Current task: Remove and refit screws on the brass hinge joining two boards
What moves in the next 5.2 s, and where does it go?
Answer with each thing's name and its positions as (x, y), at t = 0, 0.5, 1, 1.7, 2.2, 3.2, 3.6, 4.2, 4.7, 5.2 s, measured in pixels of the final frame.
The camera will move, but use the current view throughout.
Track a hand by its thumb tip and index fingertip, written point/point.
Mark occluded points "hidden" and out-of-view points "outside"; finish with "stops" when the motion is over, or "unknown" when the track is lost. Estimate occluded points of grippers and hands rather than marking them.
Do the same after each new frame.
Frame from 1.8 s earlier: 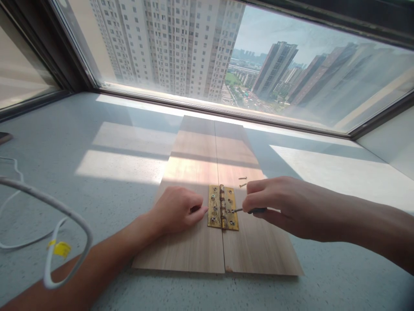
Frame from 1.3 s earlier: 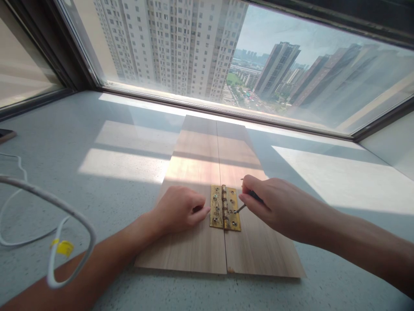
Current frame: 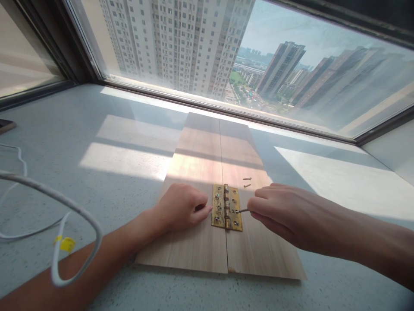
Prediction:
black-handled screwdriver: (251, 210) (253, 210) (250, 204) (257, 208) (257, 210) (251, 202) (251, 207) (251, 205) (256, 207) (260, 204)
small metal screw: (235, 212) (235, 212) (232, 210) (232, 211) (232, 209) (229, 208) (229, 209) (227, 208) (230, 209) (231, 208)
right hand: (256, 211)/(271, 222) (253, 210)/(250, 223) (258, 200)/(256, 198) (263, 203)/(260, 206) (257, 204)/(256, 213) (267, 194)/(246, 195) (273, 209)/(258, 202) (268, 195)/(246, 204) (271, 211)/(265, 198) (276, 193)/(256, 205)

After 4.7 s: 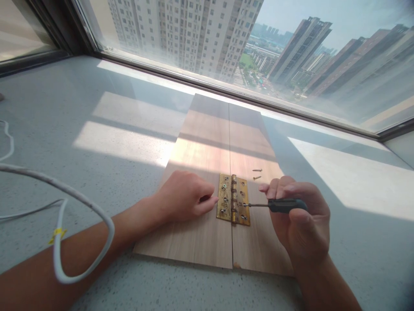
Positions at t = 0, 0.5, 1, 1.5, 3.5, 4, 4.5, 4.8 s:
black-handled screwdriver: (276, 205) (282, 202) (274, 206) (284, 210) hidden (290, 222) (273, 234) (262, 234)
small metal screw: (244, 205) (245, 204) (244, 204) (246, 205) (259, 180) stops
left hand: (214, 198)/(195, 202) (215, 198)/(195, 201) (214, 197)/(194, 201) (214, 199)/(194, 201) (214, 198)/(196, 203) (214, 198)/(196, 203) (214, 199)/(195, 203) (219, 199)/(208, 201)
right hand: (297, 212)/(287, 195) (305, 191)/(277, 203) (304, 208)/(280, 199) (312, 212)/(286, 210) unknown

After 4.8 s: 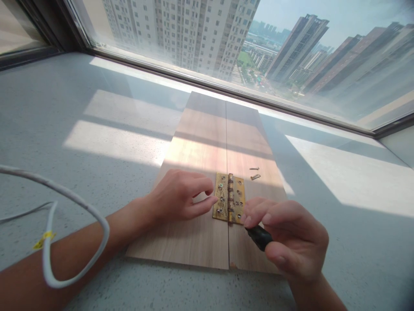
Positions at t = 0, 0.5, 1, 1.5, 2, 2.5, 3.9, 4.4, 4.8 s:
black-handled screwdriver: (257, 235) (267, 239) (278, 242) (293, 244) (291, 235) (280, 227) (268, 233) (272, 243) (274, 243)
left hand: (215, 198)/(204, 200) (280, 244)/(303, 234) (278, 242)/(275, 236) (273, 241)/(268, 238) (286, 241)/(270, 233) (285, 238)/(270, 227) (271, 243)/(261, 239) (271, 247)/(264, 242) (274, 241)/(266, 233)
right hand: (268, 257)/(267, 224) (284, 235)/(277, 221) (307, 242)/(270, 207) (270, 248)/(300, 263) (278, 247)/(301, 262) (272, 231)/(303, 263) (269, 244)/(295, 268) (282, 260)/(297, 275) (278, 256)/(308, 287)

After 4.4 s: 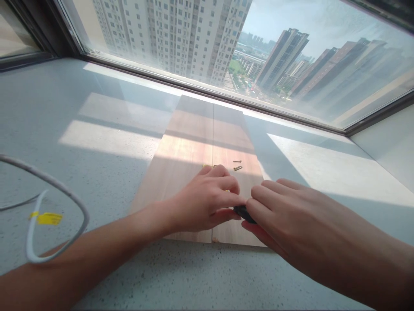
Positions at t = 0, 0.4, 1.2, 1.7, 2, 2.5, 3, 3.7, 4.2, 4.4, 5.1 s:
black-handled screwdriver: (242, 212) (242, 209) (244, 210) (236, 201) (237, 200) (238, 206) (236, 196) (226, 198) (230, 201) (226, 197) (223, 196)
small metal screw: hidden hidden hidden (216, 197) (217, 196) (214, 195) (209, 191) (207, 192) (210, 193) (209, 191) (207, 192)
left hand: (241, 215)/(237, 213) (242, 208)/(238, 205) (245, 209)/(241, 206) (181, 157)/(181, 164) (180, 157)/(180, 164) (180, 158)/(179, 168) stops
right hand: (248, 222)/(257, 230) (240, 213)/(263, 236) (239, 214)/(260, 232) (236, 205)/(254, 216) (231, 205)/(249, 217) (258, 204)/(250, 211) (244, 196)/(246, 203) (228, 202)/(233, 218) (246, 199)/(235, 211) (234, 196)/(238, 216) (242, 199)/(240, 217)

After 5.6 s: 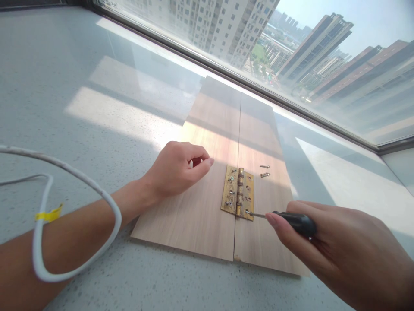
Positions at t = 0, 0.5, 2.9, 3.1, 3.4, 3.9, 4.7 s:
black-handled screwdriver: (286, 221) (295, 221) (285, 219) (281, 227) (287, 217) (283, 233) (285, 221)
right hand: (268, 224)/(303, 244) (283, 228)/(319, 237) (271, 216)/(313, 242) (276, 225)/(308, 246) (266, 215)/(308, 239) (277, 231)/(304, 248) (266, 223)/(305, 233)

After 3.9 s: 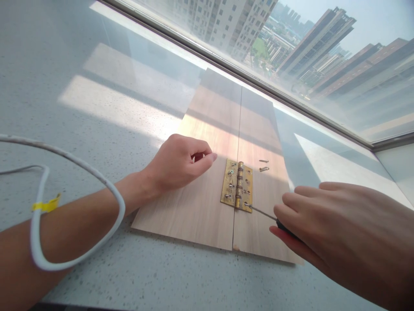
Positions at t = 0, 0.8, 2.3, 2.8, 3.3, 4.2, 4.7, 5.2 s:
black-handled screwdriver: (281, 224) (283, 212) (280, 219) (279, 211) (279, 205) (267, 212) (268, 212) (280, 210)
right hand: (275, 221)/(301, 237) (265, 214)/(302, 223) (270, 217)/(300, 231) unknown

